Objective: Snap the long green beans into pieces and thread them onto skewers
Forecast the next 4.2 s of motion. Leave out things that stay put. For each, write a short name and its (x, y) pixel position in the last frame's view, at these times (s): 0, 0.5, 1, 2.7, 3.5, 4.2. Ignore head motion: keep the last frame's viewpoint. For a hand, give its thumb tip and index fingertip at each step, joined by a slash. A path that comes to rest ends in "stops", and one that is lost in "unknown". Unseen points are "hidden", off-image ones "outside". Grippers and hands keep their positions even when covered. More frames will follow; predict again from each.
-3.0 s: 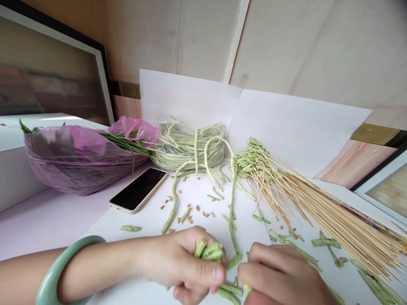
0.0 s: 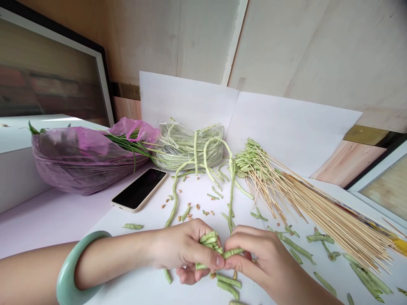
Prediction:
bunch of snapped green bean pieces: (209, 247) (197, 261) (177, 283) (202, 279) (203, 232) (209, 240)
short length of green bean: (231, 252) (242, 256) (254, 261) hidden (227, 234) (233, 220)

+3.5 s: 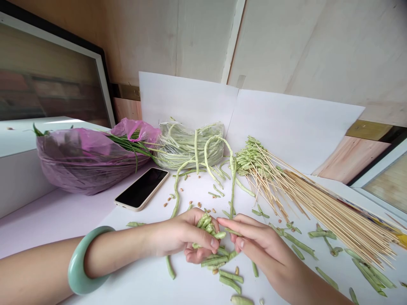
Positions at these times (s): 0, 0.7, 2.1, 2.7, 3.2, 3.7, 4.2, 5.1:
bunch of snapped green bean pieces: (205, 228) (211, 236) (222, 241) stops
short length of green bean: (229, 230) (234, 216) (225, 249) (226, 267) hidden hidden hidden hidden
long green bean: (232, 206) (232, 206) (232, 206) (232, 206) (232, 206) (235, 200) (250, 199) (271, 221)
left hand: (220, 250)/(214, 250) (205, 241)/(224, 237) (224, 255)/(215, 259) (231, 274)/(218, 273) (229, 265)/(218, 268) (224, 248)/(210, 261) (228, 254)/(210, 246) (231, 280)/(195, 280)
right hand: (234, 233)/(213, 222) (243, 217)/(243, 219) (230, 250)/(232, 260) (237, 266)/(249, 286) (285, 245)/(313, 267) (237, 219)/(227, 227) (235, 222)/(228, 231) (249, 263)/(243, 278)

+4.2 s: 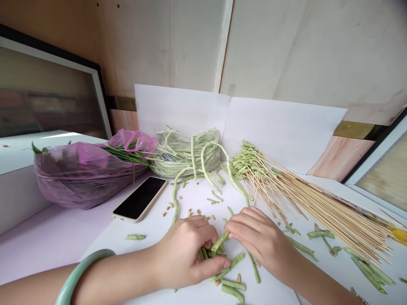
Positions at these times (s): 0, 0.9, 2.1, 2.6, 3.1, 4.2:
long green bean: (245, 203) (264, 224) (258, 230) (271, 219) (261, 224) (264, 221)
bunch of snapped green bean pieces: hidden hidden hidden (220, 249) (216, 250) (224, 282)
left hand: (229, 261)/(211, 255) (230, 287)/(195, 290) (237, 294)/(209, 299) (223, 237)/(214, 266) (229, 245)/(223, 258) outside/(199, 304)
right hand: (234, 227)/(228, 237) (249, 268)/(244, 285) (221, 281)/(241, 300) (241, 254)/(239, 268) (237, 253)/(226, 243) (248, 266)/(250, 278)

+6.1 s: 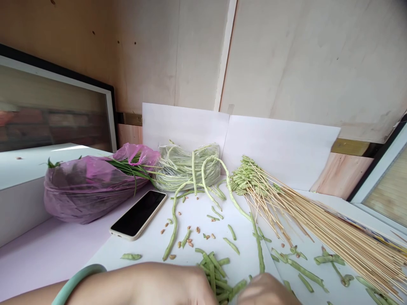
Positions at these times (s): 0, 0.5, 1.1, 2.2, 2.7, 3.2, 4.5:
long green bean: (260, 254) (250, 276) (244, 279) (257, 250) (233, 261) (238, 270) outside
bunch of snapped green bean pieces: (213, 266) (215, 273) (214, 272) hidden (204, 256) (212, 266) (215, 290)
left hand: outside (230, 292)/(209, 303) (230, 258)/(222, 289) unknown

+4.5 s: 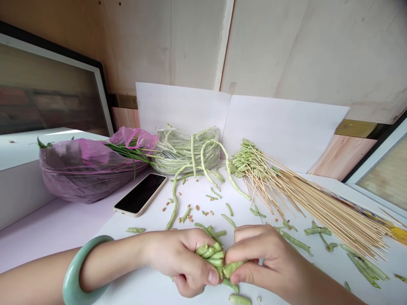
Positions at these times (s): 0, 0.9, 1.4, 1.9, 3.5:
long green bean: (231, 269) (231, 248) (231, 251) (243, 280) (243, 270)
bunch of snapped green bean pieces: (211, 255) (208, 242) (211, 239) (206, 272) (209, 292)
left hand: (226, 282)/(197, 275) (222, 246)/(224, 260) (231, 259)/(210, 262) outside outside
right hand: (222, 275)/(229, 289) (232, 250)/(217, 239) (217, 254)/(231, 266) (239, 294)/(256, 302) (232, 262)/(244, 278)

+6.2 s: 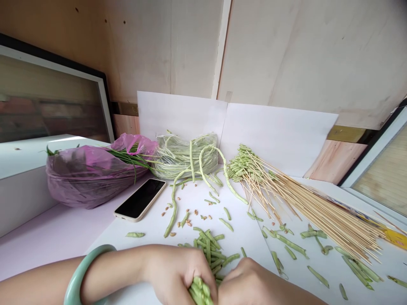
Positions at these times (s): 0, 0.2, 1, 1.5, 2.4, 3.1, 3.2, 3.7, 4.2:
long green bean: hidden (242, 280) (221, 236) (226, 235) (219, 238) hidden hidden hidden hidden
bunch of snapped green bean pieces: hidden (203, 286) (200, 229) (201, 231) (203, 241) (204, 261) (204, 264) (207, 239) (212, 249)

